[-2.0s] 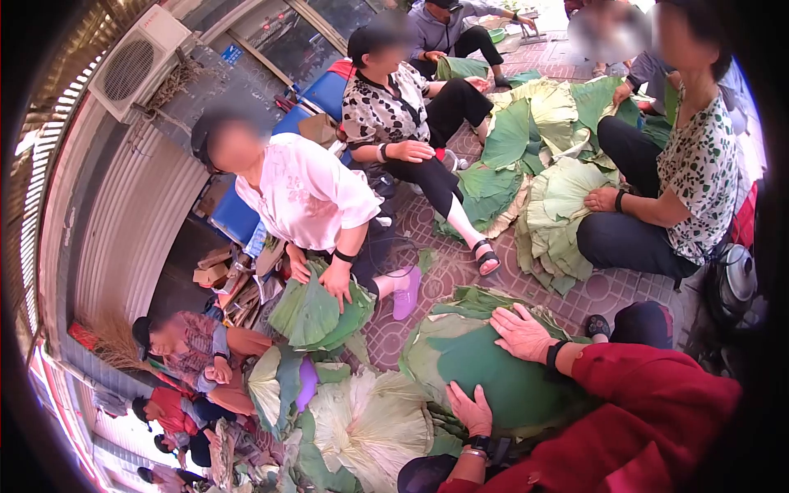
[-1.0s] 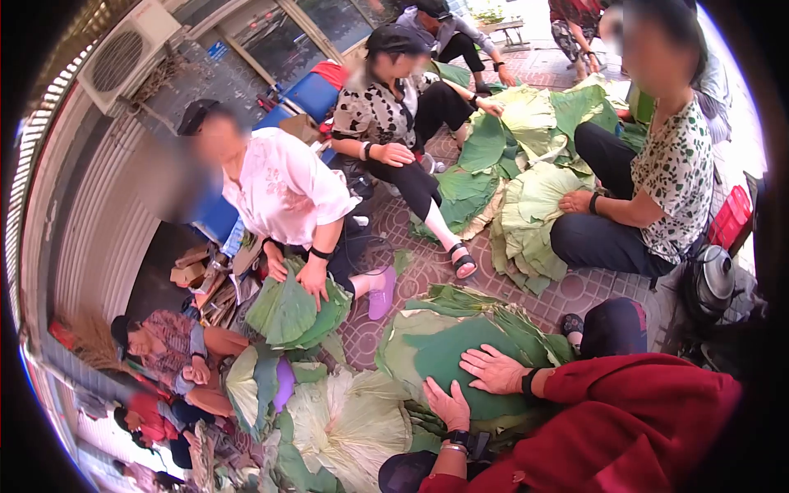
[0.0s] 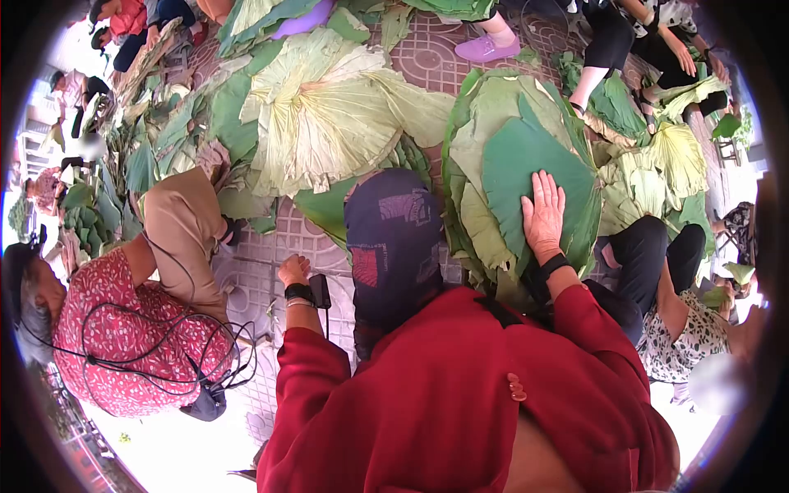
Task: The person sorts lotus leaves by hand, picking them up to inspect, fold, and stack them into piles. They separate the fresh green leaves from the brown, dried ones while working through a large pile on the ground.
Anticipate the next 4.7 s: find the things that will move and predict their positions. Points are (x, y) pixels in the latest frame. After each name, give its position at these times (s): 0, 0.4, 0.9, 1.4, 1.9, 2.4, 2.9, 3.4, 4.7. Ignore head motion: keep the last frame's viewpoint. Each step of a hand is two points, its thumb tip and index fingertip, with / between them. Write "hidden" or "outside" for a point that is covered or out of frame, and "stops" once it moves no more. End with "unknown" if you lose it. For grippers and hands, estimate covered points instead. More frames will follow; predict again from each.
bundle of lotus leaves: (330, 205) (330, 205) (344, 206) (348, 194) (354, 187) (356, 199) (337, 197) (263, 236) (383, 238)
left hand: (295, 253)/(298, 253) (316, 234)/(318, 235) (329, 208)/(327, 216) (337, 195)/(328, 200) (342, 176)/(339, 180) (337, 195)/(340, 204) (324, 192)/(326, 191) (227, 216)/(228, 210) (284, 262)/(273, 224)

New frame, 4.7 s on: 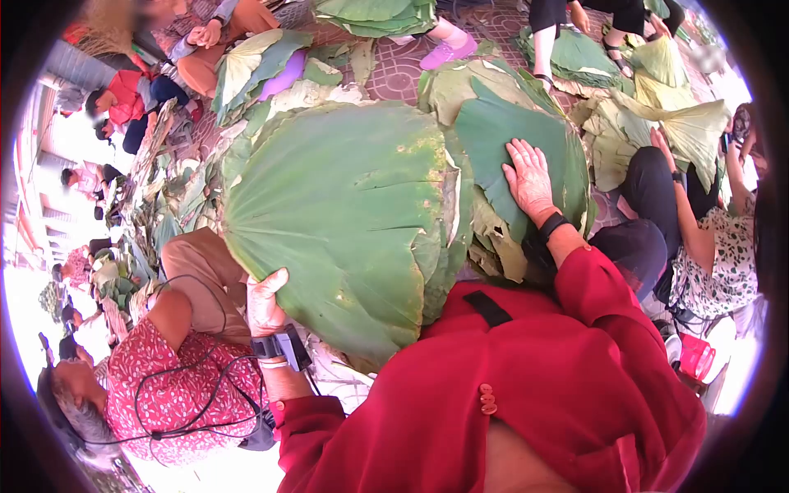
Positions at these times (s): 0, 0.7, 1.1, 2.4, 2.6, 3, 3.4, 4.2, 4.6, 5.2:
bundle of lotus leaves: (345, 222) (317, 234) (340, 241) (357, 305) (293, 295) (301, 204) (349, 250) (359, 239) (354, 229) (365, 270)
yellow-spotted green lotus leaf: hidden hidden hidden hidden hidden hidden hidden (391, 214) (411, 235) (530, 142)
left hand: (285, 275)/(272, 246) (261, 306)/(242, 261) (272, 289)/(268, 257) (267, 335)/(261, 263) (155, 302)/(116, 194) (225, 199)/(190, 144) (307, 234)/(282, 191) (359, 233)/(329, 187) (357, 234)/(326, 188) (341, 230)/(314, 192)
right hand: (505, 166)/(509, 144) (430, 134)/(425, 101) (399, 252)/(383, 210) (403, 296)/(364, 187) (319, 285)/(319, 171) (370, 178)/(367, 173) (358, 202)/(365, 190) (420, 173)/(428, 177) (418, 194)/(429, 181) (564, 106)/(562, 100)

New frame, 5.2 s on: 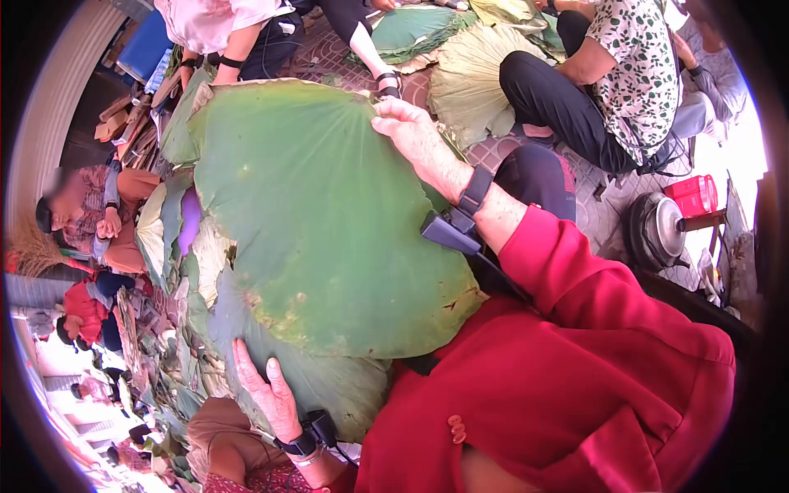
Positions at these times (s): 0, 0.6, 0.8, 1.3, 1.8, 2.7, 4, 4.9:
bundle of lotus leaves: (308, 376) (302, 350) (302, 349) (290, 353) (278, 357) (296, 358) (286, 346) (278, 347)
yellow-spotted green lotus leaf: (333, 216) (379, 200) (367, 201) (311, 236) (311, 236) hidden hidden hidden
blue-green lotus leaf: (314, 382) (307, 357) (305, 356) (295, 353) (282, 350) (343, 211) (355, 216) (350, 212)
green lotus leaf with pale streak: hidden hidden hidden hidden hidden (298, 358) (289, 346) (281, 347)
right hand: (372, 125)/(368, 120) (412, 135)/(420, 131) (413, 136)/(423, 133) (344, 179)/(349, 173) (288, 322)/(294, 306) (384, 142)/(382, 137) (354, 133)/(361, 149) (348, 134)/(356, 136)

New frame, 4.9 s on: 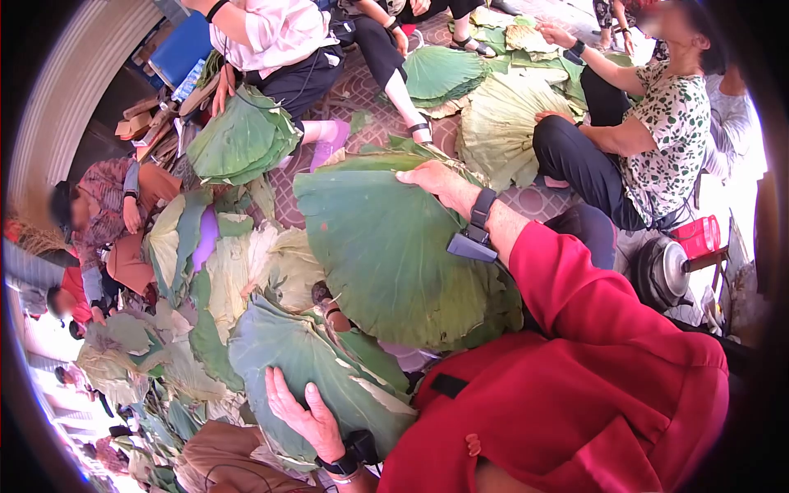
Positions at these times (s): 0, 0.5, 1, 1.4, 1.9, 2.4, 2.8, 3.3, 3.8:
bundle of lotus leaves: (314, 380) (313, 374) (323, 380) (328, 380) (330, 379) (312, 374) (308, 376) (305, 378) (317, 403)
blue-green lotus leaf: (388, 253) (387, 234) (405, 247) (413, 236) (415, 231) (409, 230) stops
green lotus leaf with pale streak: (318, 380) (314, 372) (332, 376) (341, 377) (343, 376) (313, 372) (300, 376) (287, 390) (326, 329)
right hand: (397, 176)/(402, 179) (406, 165)/(407, 156) (437, 213)/(443, 201) (461, 204)/(461, 197) (466, 196)/(470, 185) (428, 215)/(427, 210) (335, 332)/(349, 321) (315, 364)/(321, 341) (326, 259)/(315, 252)

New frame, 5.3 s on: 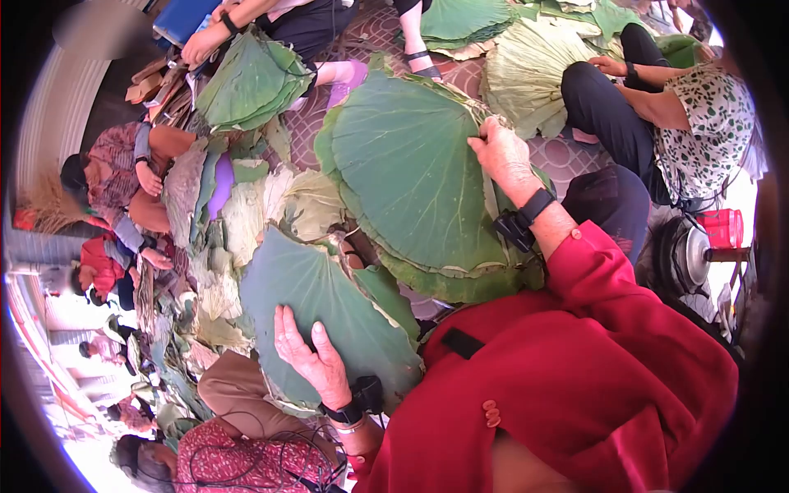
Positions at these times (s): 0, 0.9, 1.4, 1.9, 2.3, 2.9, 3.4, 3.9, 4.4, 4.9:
bundle of lotus leaves: (323, 323) (314, 327) (312, 330) (332, 355) (329, 332) (327, 329) (315, 325) (308, 325) (305, 328) (313, 347)
green lotus leaf with pale streak: (419, 173) (393, 197) (393, 197) (393, 197) hidden hidden hidden hidden hidden hidden
smooth blue-green lotus leaf: (323, 318) (300, 329) (310, 342) (309, 187) (427, 170) (433, 166) (373, 193) stops
torn green lotus leaf with holes: hidden hidden hidden (333, 354) (327, 330) (326, 326) (319, 317) (313, 315) (301, 323) (336, 290)
left hand: (315, 324)/(285, 309) (319, 322)/(285, 310) (311, 333)/(277, 319) (298, 343)/(270, 326) (304, 338)/(280, 324) (310, 332)/(284, 317) (309, 331)/(282, 317) (309, 330)/(282, 316) (312, 333)/(284, 318) (300, 351)/(270, 335)
right hand: (469, 141)/(483, 136) (327, 276)/(336, 266) (317, 319)/(332, 300) (393, 119)/(382, 123) (455, 140)/(462, 137) (468, 139)/(481, 127) (441, 139)/(443, 106) (340, 247)/(334, 229) (326, 300)/(327, 282) (343, 191)/(343, 186)

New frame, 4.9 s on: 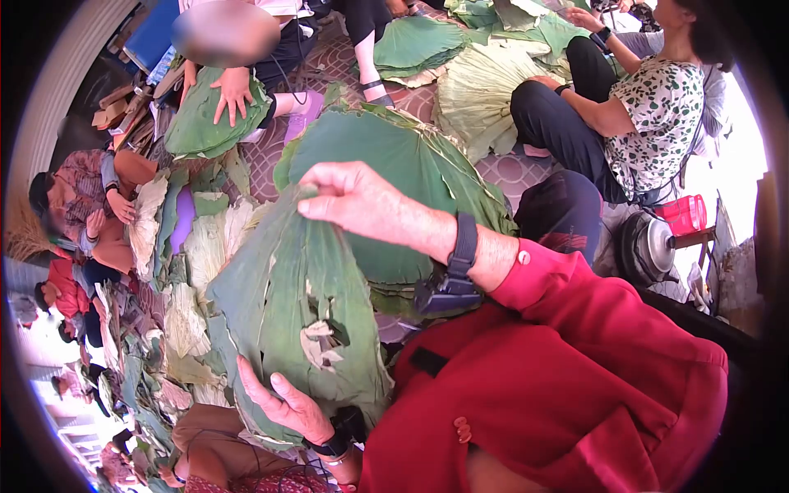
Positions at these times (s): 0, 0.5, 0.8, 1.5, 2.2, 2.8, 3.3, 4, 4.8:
bundle of lotus leaves: (284, 370) (295, 352) (295, 348) (298, 350) (284, 351) (293, 370) (302, 387) (299, 347) (289, 350)
torn green lotus leaf with holes: (302, 308) (377, 221) (376, 213) (378, 206) (406, 243) stops
fan-folded green lotus leaf: hidden (263, 335) (264, 330) (265, 330) (262, 338) (251, 352) (270, 306) (349, 193) (344, 200)
left hand: (271, 374)/(239, 360) (279, 359)/(252, 346) (283, 355)/(257, 341) stops
right hand: (305, 209)/(304, 205) (396, 160)/(406, 154) (380, 147)/(376, 147) (416, 139)/(415, 132) (367, 174)/(367, 164) (294, 284)/(291, 268) (305, 213)/(307, 202) (416, 143)/(421, 134) (379, 267)/(373, 257)

